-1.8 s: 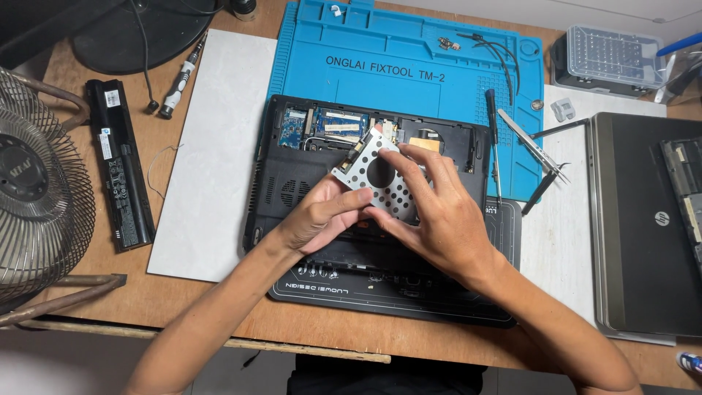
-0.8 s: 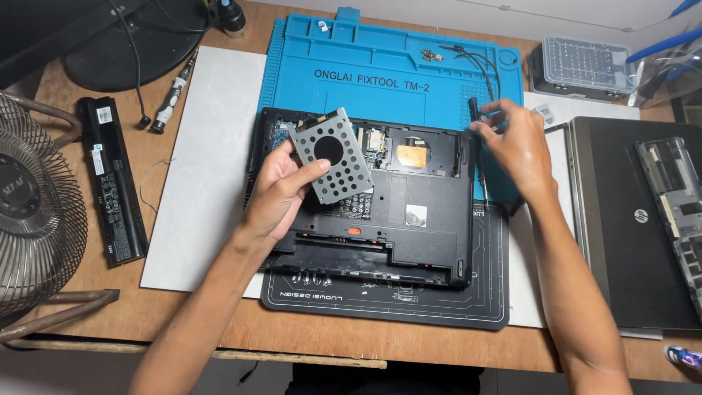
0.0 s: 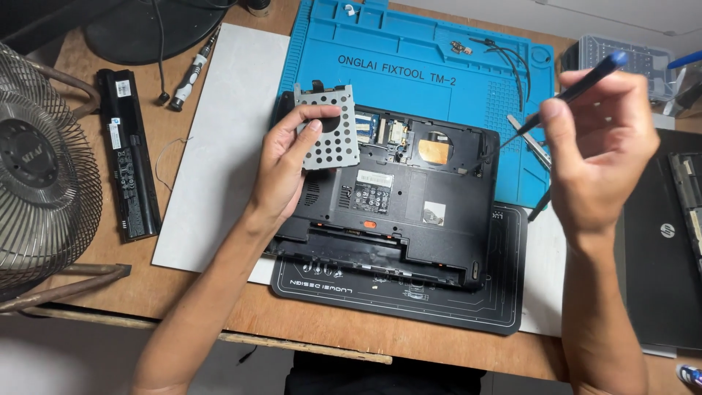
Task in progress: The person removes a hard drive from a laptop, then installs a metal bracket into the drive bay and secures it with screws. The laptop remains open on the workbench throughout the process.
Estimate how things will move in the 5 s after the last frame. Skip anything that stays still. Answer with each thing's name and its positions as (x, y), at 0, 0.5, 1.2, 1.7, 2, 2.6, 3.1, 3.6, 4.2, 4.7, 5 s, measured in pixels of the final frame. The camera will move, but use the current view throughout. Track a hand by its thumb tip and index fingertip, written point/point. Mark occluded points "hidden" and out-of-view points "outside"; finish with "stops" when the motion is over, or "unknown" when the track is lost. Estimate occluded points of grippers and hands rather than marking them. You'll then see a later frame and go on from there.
hard drive in perforated metal bracket: (327, 127) (315, 123) (318, 125) (346, 144) (348, 145) (349, 147) (351, 149) (355, 152) (356, 151) (360, 154) (363, 155)
black screwdriver with blue cap: hidden (417, 187) (433, 178) hidden hidden hidden hidden hidden (490, 198) (465, 197) (463, 203)
left hand: (319, 124)/(335, 112) (310, 118)/(327, 106) (313, 119)/(335, 112) (365, 163)/(366, 146) (367, 166)/(363, 155) (365, 161)/(364, 158) (363, 159)/(362, 161) (371, 169)/(366, 169) (358, 161)/(366, 121) (365, 164)/(373, 129) (368, 167)/(376, 131)
right hand: (551, 99)/(582, 95) (425, 180)/(439, 164) (436, 167)/(452, 152) (511, 135)/(538, 134) (505, 136)/(530, 137) (499, 141)/(519, 132) (512, 139)/(531, 133) (517, 143)/(537, 133) (514, 196)/(584, 220) (480, 200)/(537, 217) (466, 205)/(545, 229)

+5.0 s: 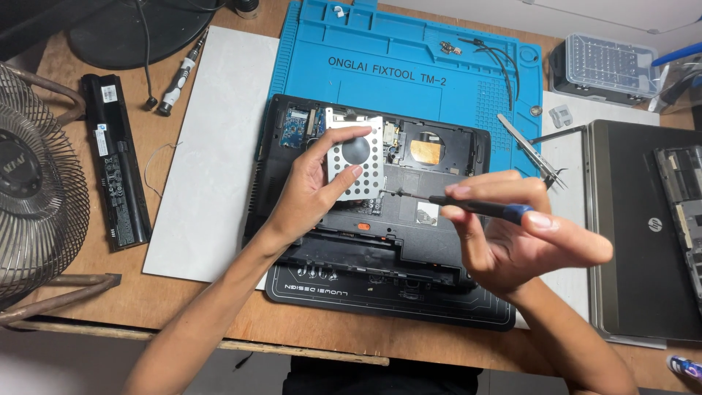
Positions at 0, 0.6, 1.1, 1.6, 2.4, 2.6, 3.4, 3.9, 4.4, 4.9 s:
hard drive in perforated metal bracket: (355, 156) (350, 152) (312, 127) (320, 134) (353, 157) (356, 162) (380, 197) (383, 203) (387, 210) (388, 210)
black screwdriver with blue cap: (456, 203) (456, 190) (414, 182) (470, 162) (483, 161) (487, 164) (484, 196) (476, 199) (475, 221) (477, 217)
left hand: (361, 168)/(368, 132) (355, 163)/(362, 131) (317, 128)/(323, 110) (331, 138)/(343, 136) (366, 172)/(374, 168) (368, 176)/(377, 171) (381, 191)/(387, 134) (383, 199)/(392, 138) (387, 208)/(397, 144) (388, 209)/(398, 144)
right hand: (460, 205)/(538, 226) (467, 194)/(534, 206) (427, 192)/(480, 188) (500, 159)/(571, 178) (516, 153)/(597, 167) (512, 155)/(597, 168) (504, 212)/(585, 237) (493, 218)/(567, 239) (465, 252)/(569, 265) (484, 233)/(576, 255)

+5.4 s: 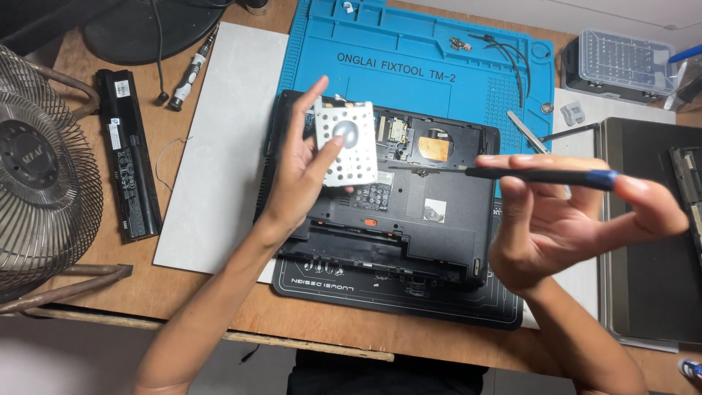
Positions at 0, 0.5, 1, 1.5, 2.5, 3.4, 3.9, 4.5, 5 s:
hard drive in perforated metal bracket: (347, 144) (323, 128) (339, 137) (362, 155) (362, 159) (368, 170) (371, 176) (373, 179) (369, 172)
black screwdriver with blue cap: (499, 173) (407, 193) (493, 176) (504, 148) (491, 186) (519, 173) (503, 170) (499, 187) (518, 183)
left hand: (343, 141)/(318, 81) (318, 121)/(309, 78) (343, 139)/(358, 135) (376, 185)/(382, 168) (378, 181)/(376, 180) (384, 189)/(374, 188) (385, 197)/(377, 195) (385, 199)/(384, 198) (377, 180)/(385, 177)
right hand: (520, 171)/(612, 193) (419, 197)/(468, 196) (528, 169)/(626, 181) (544, 135)/(630, 131) (512, 187)/(601, 208) (531, 167)/(632, 201) (512, 171)/(592, 197) (492, 218)/(601, 221) (537, 190)/(640, 228)

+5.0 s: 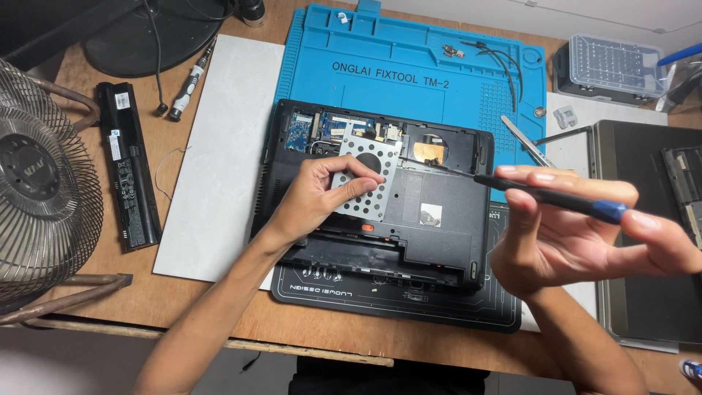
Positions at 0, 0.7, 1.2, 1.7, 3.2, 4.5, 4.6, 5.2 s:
hard drive in perforated metal bracket: (366, 177) (368, 180) (368, 180) (377, 166) (380, 170) (379, 187) stops
black screwdriver with blue cap: (509, 185) (494, 196) (492, 187) (451, 226) (429, 237) (483, 178) (478, 182) (492, 182)
left hand: (374, 184)/(382, 181) (373, 184)/(378, 186) (373, 184)/(376, 186) (367, 174)/(376, 123) (373, 183)/(380, 132) (376, 182)/(374, 124) (377, 183)/(375, 125) (378, 189)/(378, 131)
right hand: (528, 191)/(627, 226) (517, 199)/(609, 216) (514, 177)/(607, 199) (464, 224)/(533, 260) (435, 255)/(510, 265) (497, 181)/(562, 201) (487, 185)/(558, 206) (509, 189)/(589, 203)

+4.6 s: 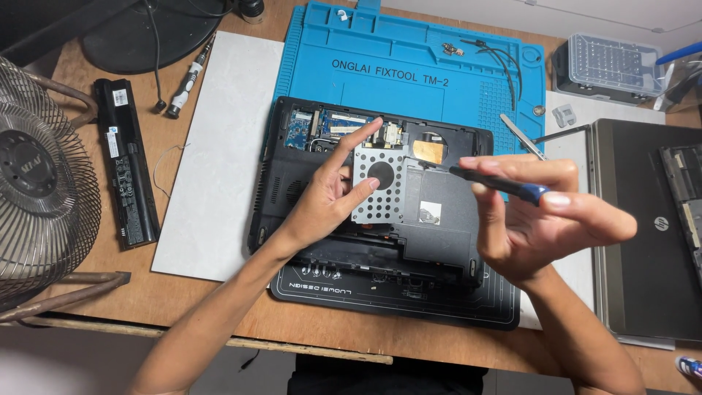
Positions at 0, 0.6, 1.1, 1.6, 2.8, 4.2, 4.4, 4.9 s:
hard drive in perforated metal bracket: (378, 184) (380, 187) (381, 188) (381, 187) (367, 151) (369, 156) stops
black screwdriver with blue cap: (479, 179) (493, 179) (493, 190) (495, 184) (438, 224) (422, 238) (423, 236) (428, 233)
left hand: (377, 181)/(375, 123) (378, 187)/(379, 129) (378, 189)/(381, 130) (378, 187)/(380, 129) (367, 166)/(365, 138) (367, 171)/(365, 144) stops
right hand: (489, 182)/(560, 203) (511, 185)/(590, 200) (511, 206)/(596, 224) (515, 193)/(594, 211) (455, 234)/(524, 259) (422, 268)/(494, 280) (427, 254)/(502, 277) (437, 255)/(503, 273)

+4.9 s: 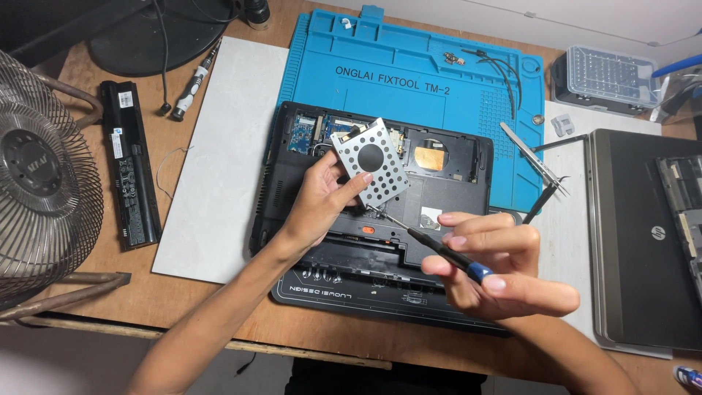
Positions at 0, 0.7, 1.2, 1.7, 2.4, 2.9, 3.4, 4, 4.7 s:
black screwdriver with blue cap: (431, 241) (431, 225) (492, 194) (471, 195) (466, 203) (464, 198) (463, 195) (466, 204) (460, 190)
left hand: (370, 177)/(367, 152) (371, 177)/(369, 153) (358, 166)/(358, 140) (375, 177)/(356, 142) stops
right hand: (440, 263)/(505, 282) (440, 226)/(497, 255) (499, 197)/(583, 226) (475, 199)/(540, 214) (463, 201)/(543, 228) (494, 205)/(537, 217) (493, 198)/(539, 209) (490, 212)/(550, 226) (468, 199)/(531, 202)

